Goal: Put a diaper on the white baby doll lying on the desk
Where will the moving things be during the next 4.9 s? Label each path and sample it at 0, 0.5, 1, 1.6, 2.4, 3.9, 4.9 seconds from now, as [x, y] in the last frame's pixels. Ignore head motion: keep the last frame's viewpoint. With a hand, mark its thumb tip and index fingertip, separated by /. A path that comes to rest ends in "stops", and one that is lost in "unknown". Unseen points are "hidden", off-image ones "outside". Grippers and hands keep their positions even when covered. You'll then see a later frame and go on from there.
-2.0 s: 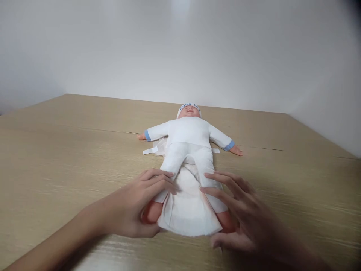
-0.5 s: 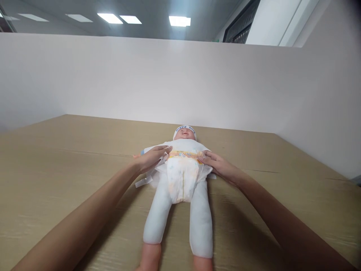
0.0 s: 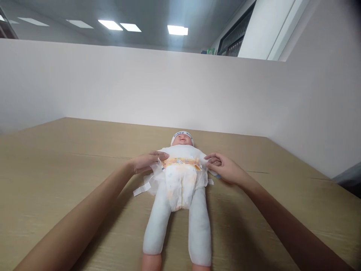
white diaper with orange print: [180, 181] [181, 181] [180, 190] [181, 191] [179, 191] [179, 192] [180, 194]
left hand: [172, 157]/[172, 164] [173, 150]/[169, 152] [208, 172]/[201, 167] [208, 181]/[201, 168] [207, 180]/[200, 168] [207, 182]/[201, 169] [203, 179]/[205, 155]
right hand: [204, 165]/[205, 160] [208, 182]/[208, 182] [208, 183]/[211, 185] [206, 183]/[212, 186] [204, 184]/[211, 185] [216, 169]/[223, 176] [194, 162]/[202, 170]

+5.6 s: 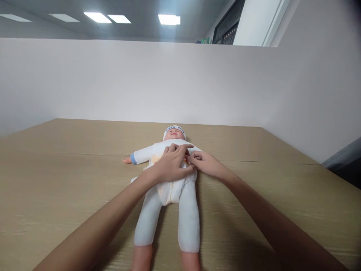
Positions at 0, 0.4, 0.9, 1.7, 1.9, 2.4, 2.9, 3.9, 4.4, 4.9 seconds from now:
white diaper with orange print: [170, 187] [170, 186] [171, 188] [171, 178] [171, 179] [173, 184] [173, 187] [172, 183] [173, 183] [171, 180]
left hand: [193, 167]/[194, 150] [192, 167]/[193, 150] [191, 168]/[194, 151] [147, 160]/[150, 159] [140, 170]/[135, 174] [143, 174]/[132, 182] [140, 163]/[139, 172] [160, 152]/[158, 162] [163, 156]/[160, 157] [156, 161]/[162, 156]
right hand: [185, 158]/[194, 165] [183, 157]/[190, 165] [192, 165]/[186, 162] [193, 184]/[186, 163] [193, 172]/[185, 157] [157, 169]/[145, 173] [151, 170]/[153, 180] [163, 156]/[172, 163] [167, 155]/[173, 160] [176, 153]/[182, 153]

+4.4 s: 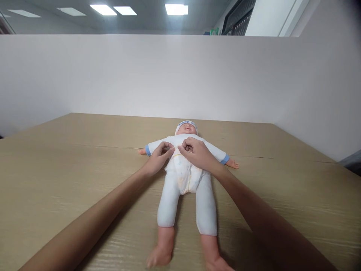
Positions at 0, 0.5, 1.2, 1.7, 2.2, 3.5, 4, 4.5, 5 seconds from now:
left hand: [177, 148]/[173, 149] [172, 152]/[177, 148] [178, 196]/[184, 188] [182, 191]/[171, 192] [182, 190]/[177, 195] [182, 188]/[179, 184] [181, 179]/[183, 176] [184, 181]/[186, 182] [178, 173]/[185, 181]
right hand: [180, 147]/[187, 152] [190, 145]/[196, 145] [203, 196]/[198, 198] [198, 193]/[200, 193] [197, 200]/[191, 193] [196, 192]/[198, 186] [195, 186]/[200, 190] [192, 181]/[193, 187] [195, 176]/[201, 191]

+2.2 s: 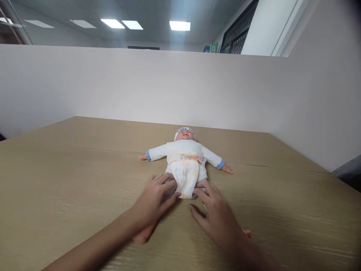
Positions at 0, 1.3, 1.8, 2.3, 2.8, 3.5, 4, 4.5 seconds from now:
left hand: [180, 194]/[175, 198] [180, 191]/[177, 188] [179, 183]/[182, 181] [182, 184]/[184, 186] [177, 177]/[184, 185] [174, 178]/[174, 184] [164, 171]/[163, 175] [170, 158]/[169, 161]
right hand: [194, 205]/[189, 198] [193, 197]/[195, 191] [192, 190]/[197, 195] [189, 185]/[190, 192] [193, 181]/[199, 195] [197, 183]/[201, 192] [212, 175]/[211, 176] [206, 172]/[200, 168]

